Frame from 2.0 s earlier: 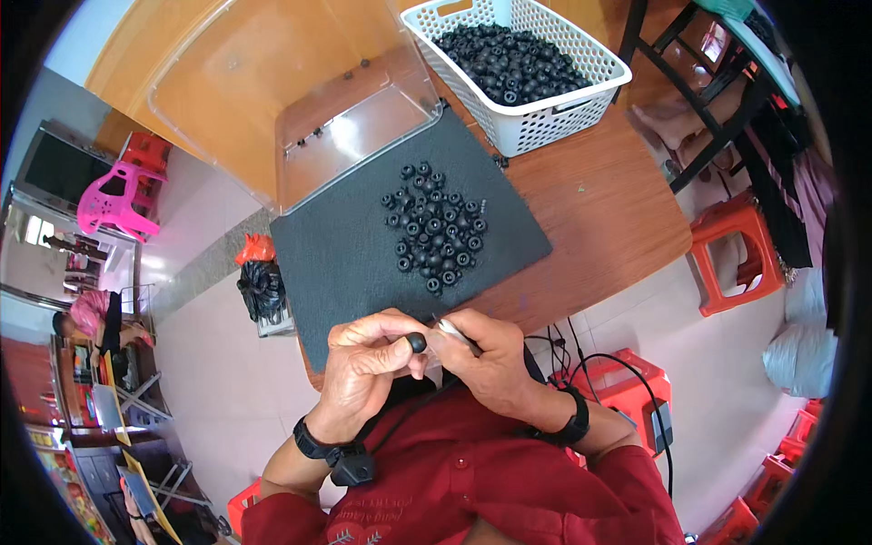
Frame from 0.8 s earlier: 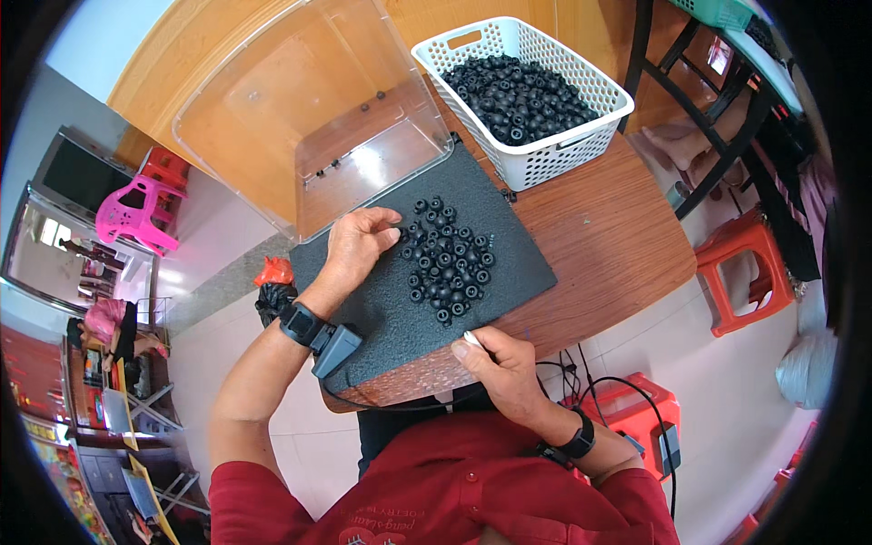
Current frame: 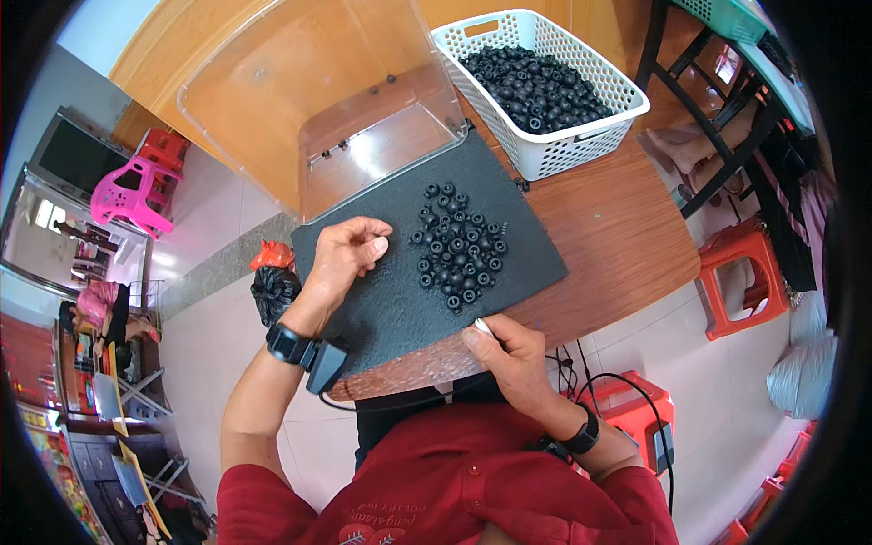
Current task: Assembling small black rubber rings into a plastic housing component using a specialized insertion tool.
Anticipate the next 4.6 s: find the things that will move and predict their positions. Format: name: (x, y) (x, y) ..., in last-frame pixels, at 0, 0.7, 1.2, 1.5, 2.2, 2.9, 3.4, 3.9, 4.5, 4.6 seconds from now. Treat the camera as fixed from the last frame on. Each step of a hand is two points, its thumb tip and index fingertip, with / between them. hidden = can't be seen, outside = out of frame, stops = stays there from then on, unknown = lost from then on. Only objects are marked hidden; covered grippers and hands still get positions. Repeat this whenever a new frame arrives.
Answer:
white utility knife: (488, 331) (445, 326) (443, 331) (445, 334) (435, 337) (433, 340) (433, 344) (431, 357) (440, 345) (441, 345)
small round black part: (412, 266) (411, 323) (416, 338) (413, 340) (404, 337) (408, 341) (411, 346) stops
left hand: (385, 248)/(384, 245) (396, 317)/(418, 307) (408, 348)/(417, 327) (403, 350)/(412, 331) (393, 344)/(405, 327) (396, 346)/(407, 331) (398, 349)/(410, 335) (396, 354)/(413, 345) (403, 354)/(415, 339) (404, 354)/(416, 339)
right hand: (467, 339)/(465, 345) (439, 343)/(440, 338) (429, 340)/(429, 334) (421, 348)/(427, 341) (423, 351)/(433, 345) (420, 355)/(434, 345) (414, 362)/(434, 338) (414, 370)/(436, 349) (424, 362)/(441, 340) (423, 362)/(441, 340)

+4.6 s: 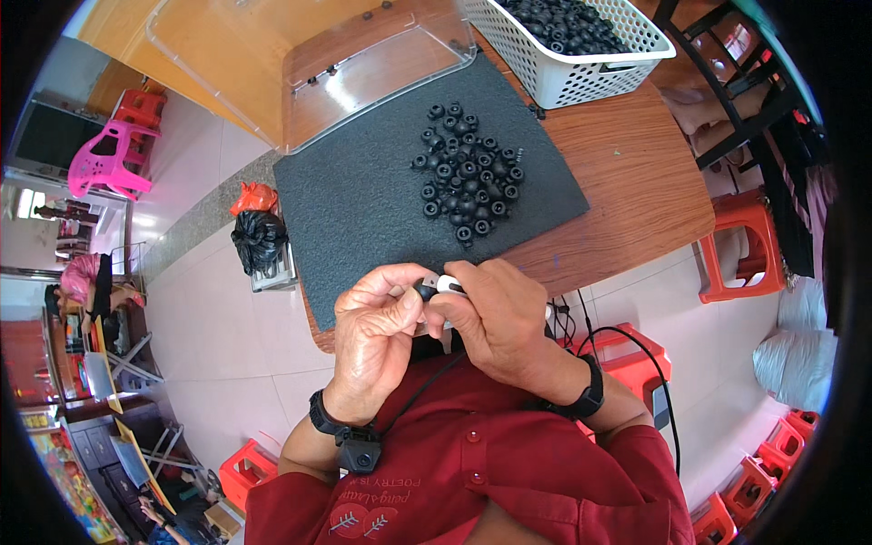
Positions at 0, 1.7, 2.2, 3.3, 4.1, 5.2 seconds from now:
white utility knife: (451, 285) (469, 283) (470, 290) (472, 288) (496, 275) (501, 273)
small round black part: (424, 289) (439, 291) (441, 293) (436, 291) (452, 189) hidden
left hand: (408, 297)/(420, 278) (419, 298)/(434, 282) (424, 298)/(436, 284) (419, 297)/(432, 283) (434, 182)/(443, 187) (424, 124)/(425, 110)
right hand: (431, 306)/(451, 279) (451, 304)/(468, 293) (442, 314)/(475, 299) (442, 311)/(474, 303) (476, 288)/(489, 289) (484, 286)/(491, 278)

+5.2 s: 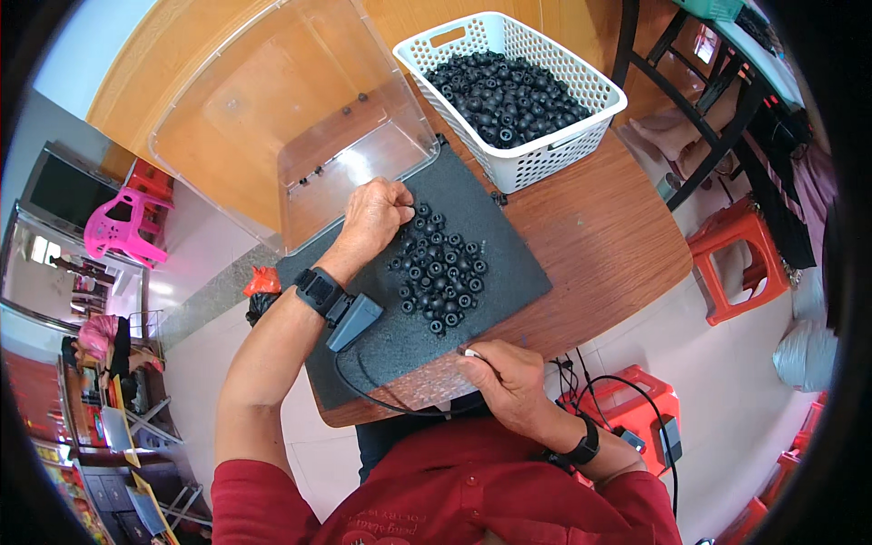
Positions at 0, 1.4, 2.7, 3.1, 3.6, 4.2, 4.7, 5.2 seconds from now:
white utility knife: (473, 354) (427, 370) (424, 381) (426, 383) (429, 375) (428, 376) (439, 375) (447, 375)
small round black part: (410, 211) (407, 376) (406, 385) (403, 382) (401, 377) (404, 378) (406, 381) (413, 379)
left hand: (403, 219)/(403, 205) (398, 389)/(400, 363) (394, 397)/(399, 376) (388, 394)/(402, 376) (389, 391)/(397, 370) (393, 392)/(399, 369) (400, 394)/(404, 371) (410, 392)/(411, 371)
right hand: (457, 368)/(464, 360) (416, 389)/(428, 369) (403, 401)/(435, 385) (406, 399)/(429, 388) (407, 397)/(437, 386) (408, 394)/(436, 382) (414, 388)/(426, 386) (422, 384)/(433, 380)

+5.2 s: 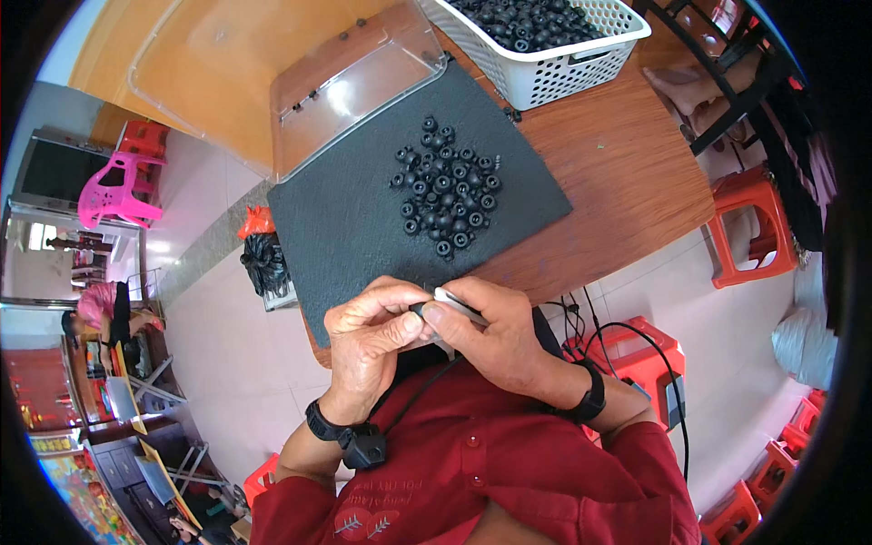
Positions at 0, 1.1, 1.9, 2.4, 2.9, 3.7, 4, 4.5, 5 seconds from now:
white utility knife: (456, 305) (478, 287) (480, 286) (480, 282) (457, 283) (434, 296) (433, 298) (429, 300) (429, 306)
small round black part: (429, 124) (429, 124) (395, 128) (359, 225) (399, 279) (402, 302) (403, 302) (403, 303) (406, 311)
left hand: (414, 326)/(415, 301) (416, 101)/(407, 106) (394, 125)/(394, 122) (336, 221)/(346, 218) (385, 285)/(394, 268) (391, 316)/(401, 291) (389, 314)/(400, 291) (388, 316)/(399, 294) (389, 320)/(399, 301)
right hand: (428, 316)/(439, 312) (453, 295)/(462, 295) (457, 295)/(461, 290) (458, 294)/(468, 298) (447, 301)/(447, 296) (421, 318)/(435, 309) (418, 320)/(434, 309) (413, 322)/(435, 305) (408, 327)/(435, 299)

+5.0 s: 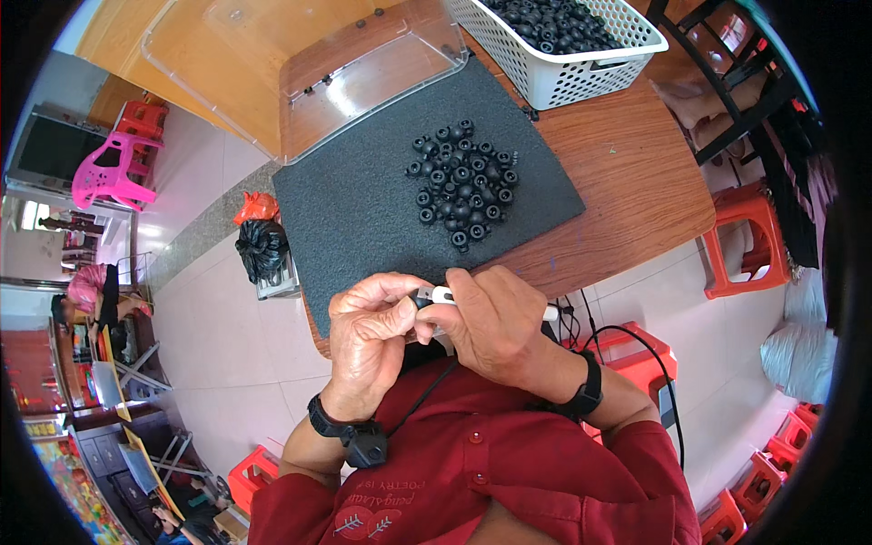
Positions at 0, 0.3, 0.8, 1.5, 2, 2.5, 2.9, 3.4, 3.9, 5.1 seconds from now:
white utility knife: (446, 296) (443, 301) (464, 287) (464, 291) (481, 284) (479, 284) (480, 283) (482, 283) (481, 282) (452, 285)
small round black part: (421, 300) (420, 294) (420, 295) (425, 297) (421, 262) (484, 62) hidden hidden hidden hidden
small round black part: (414, 169) (414, 169) (414, 169) (414, 169) (414, 169) (414, 169) (414, 169) (413, 166) (407, 179) (423, 292)
left hand: (404, 309)/(413, 291) (403, 303)/(418, 291) (412, 312)/(417, 286) (414, 317)/(421, 288) (410, 263)/(416, 258) (464, 58)/(470, 65) (430, 25)/(421, 24) (406, 184)/(401, 164) (407, 197)/(396, 180) (416, 311)/(415, 282)
right hand: (423, 317)/(452, 289) (420, 318)/(450, 306) (433, 306)/(448, 302) (436, 307)/(444, 305) (458, 296)/(461, 290) (456, 291)/(465, 294) (458, 293)/(473, 299) (458, 295)/(463, 288) (458, 294)/(461, 285) (440, 305)/(451, 293)

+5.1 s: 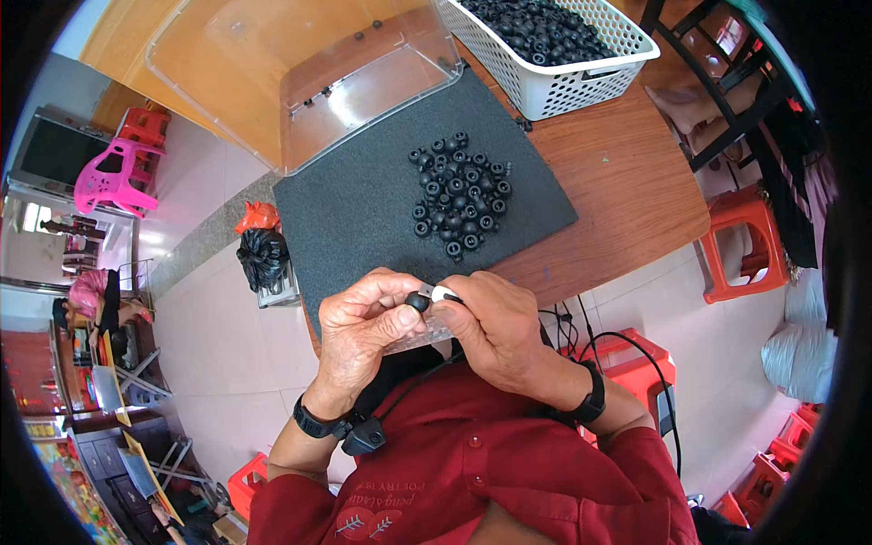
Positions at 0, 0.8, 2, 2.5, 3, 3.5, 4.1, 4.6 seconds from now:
white utility knife: (446, 294) (448, 305) (450, 298) (456, 304) (465, 300) (475, 305) (486, 287) (486, 289)
small round black part: (417, 301) (423, 311) (422, 303) (428, 306) (431, 304) (440, 307) (451, 97) hidden
left hand: (411, 319)/(410, 291) (410, 323)/(417, 300) (408, 317)/(419, 295) (416, 319)/(424, 298) (421, 317)/(425, 295) (432, 325)/(437, 300) (430, 96)/(435, 104) (402, 111)/(404, 106)
right hand: (434, 314)/(444, 302) (424, 328)/(455, 306) (438, 315)/(454, 291) (431, 328)/(460, 301) (438, 317)/(455, 314) (448, 314)/(456, 319) (465, 291)/(474, 301) (462, 295)/(474, 302)

